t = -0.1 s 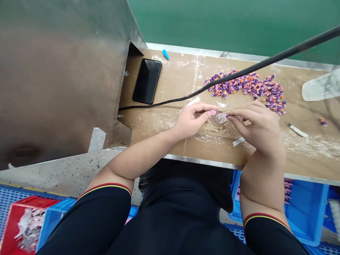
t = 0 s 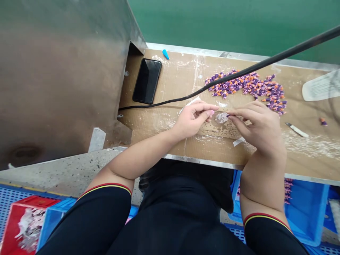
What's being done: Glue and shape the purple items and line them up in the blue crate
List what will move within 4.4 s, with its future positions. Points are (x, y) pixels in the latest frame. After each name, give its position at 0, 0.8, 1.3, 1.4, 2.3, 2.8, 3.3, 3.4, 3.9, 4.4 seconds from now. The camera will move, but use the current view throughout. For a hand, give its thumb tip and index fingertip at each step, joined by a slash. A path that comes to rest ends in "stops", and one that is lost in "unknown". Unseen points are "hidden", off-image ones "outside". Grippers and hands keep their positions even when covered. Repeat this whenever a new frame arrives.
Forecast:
small purple and orange toy piece: (227, 115) (232, 111) (231, 109) (227, 110) (217, 113) (222, 113) (219, 112) (219, 113) (256, 136) (253, 149)
small pink plastic part: (212, 112) (216, 111) (213, 106) (214, 107) (215, 112) (219, 112) (217, 112) (217, 112) (253, 136) (251, 148)
left hand: (215, 112)/(219, 110) (214, 117)/(221, 116) (215, 108)/(216, 107) (215, 106)/(216, 107) (217, 112)/(218, 113) (215, 120)/(222, 113) (215, 120)/(222, 111) (214, 120)/(222, 111) (212, 112)/(208, 99) (206, 105)/(200, 100)
right hand: (227, 116)/(224, 117) (233, 111)/(231, 111) (232, 109)/(227, 106) (226, 111)/(225, 106) (214, 116)/(214, 114) (217, 116)/(218, 116) (217, 117)/(218, 117) (217, 117)/(217, 116) (256, 137)/(250, 135) (254, 154)/(255, 141)

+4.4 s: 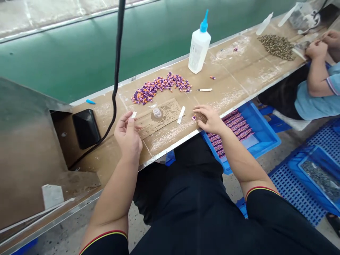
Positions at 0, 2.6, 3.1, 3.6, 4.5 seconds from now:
small purple and orange toy piece: hidden hidden (157, 113) (156, 114) (143, 109)
right hand: (197, 120)/(191, 113) (166, 91)/(166, 92) (157, 111)/(157, 114) (157, 114)/(157, 117) (141, 108)/(144, 109)

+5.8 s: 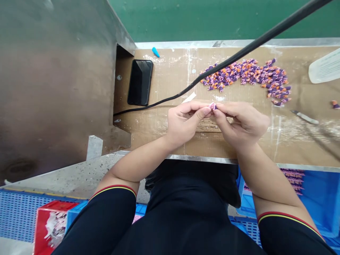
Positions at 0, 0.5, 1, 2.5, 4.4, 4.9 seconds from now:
small purple and orange toy piece: (214, 107) (214, 106) (213, 107) (311, 166) hidden hidden
small pink plastic part: (211, 106) (212, 106) (211, 107) (309, 165) hidden hidden
left hand: (216, 109)/(213, 110) (214, 114)/(217, 109) (212, 113)/(215, 108) (208, 106)/(198, 99) unknown
right hand: (212, 110)/(210, 110) (214, 110)/(210, 111) (212, 112)/(209, 110) (315, 162)/(307, 157) (259, 91)/(262, 89) (243, 93)/(236, 92)

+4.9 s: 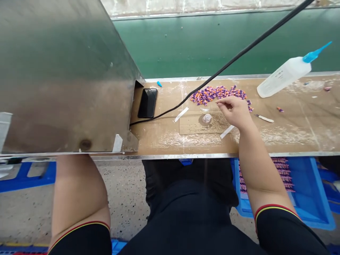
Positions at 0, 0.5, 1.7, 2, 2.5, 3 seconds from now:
small purple and orange toy piece: (217, 103) (207, 119) (200, 110) (200, 110) (202, 109) (211, 111)
small pink plastic part: hidden hidden (198, 110) (199, 110) (201, 109) (208, 110)
right hand: (219, 104)/(215, 105) (209, 116)/(208, 121) (200, 112)/(197, 110) (200, 113)/(197, 111) (202, 113)/(200, 110) (210, 113)/(210, 109)

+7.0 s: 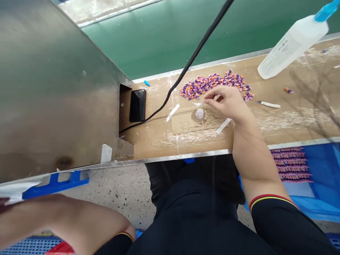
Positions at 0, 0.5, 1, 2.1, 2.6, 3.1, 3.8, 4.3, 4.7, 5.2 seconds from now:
small purple and orange toy piece: (205, 99) (199, 112) (197, 108) (192, 108) (189, 109) (187, 109) (188, 109) (183, 109) (195, 124) (208, 140)
small pink plastic part: hidden (178, 131) (188, 109) (186, 107) (186, 108) (186, 109) (186, 109) (182, 110) (194, 125) (207, 141)
right hand: (205, 100)/(203, 101) (201, 112)/(197, 115) (194, 106)/(193, 107) (186, 109)/(185, 107) (183, 111)/(181, 109) (183, 112)/(180, 112) (183, 110)/(181, 110) (182, 109)/(177, 109) (204, 132)/(200, 135) (221, 141)/(211, 132)

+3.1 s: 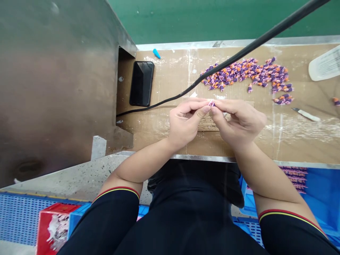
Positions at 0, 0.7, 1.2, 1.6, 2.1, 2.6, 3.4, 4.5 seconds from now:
small purple and orange toy piece: (212, 104) (213, 104) (208, 103) (216, 124) (223, 143) (275, 166) hidden hidden
small pink plastic part: (210, 103) (210, 104) (205, 103) (214, 125) (222, 145) (271, 164) hidden hidden
left hand: (215, 108)/(213, 107) (213, 109)/(213, 105) (208, 106)/(209, 103) (203, 103)/(206, 101) (212, 103)/(210, 106) (204, 91)/(204, 100) (210, 94)/(206, 105) (222, 114)/(212, 111)
right hand: (210, 108)/(205, 106) (211, 106)/(208, 106) (211, 105)/(203, 103) (224, 134)/(217, 138) (239, 147)/(231, 135) (273, 167)/(270, 162) (264, 190)/(261, 188) (276, 188)/(272, 192)

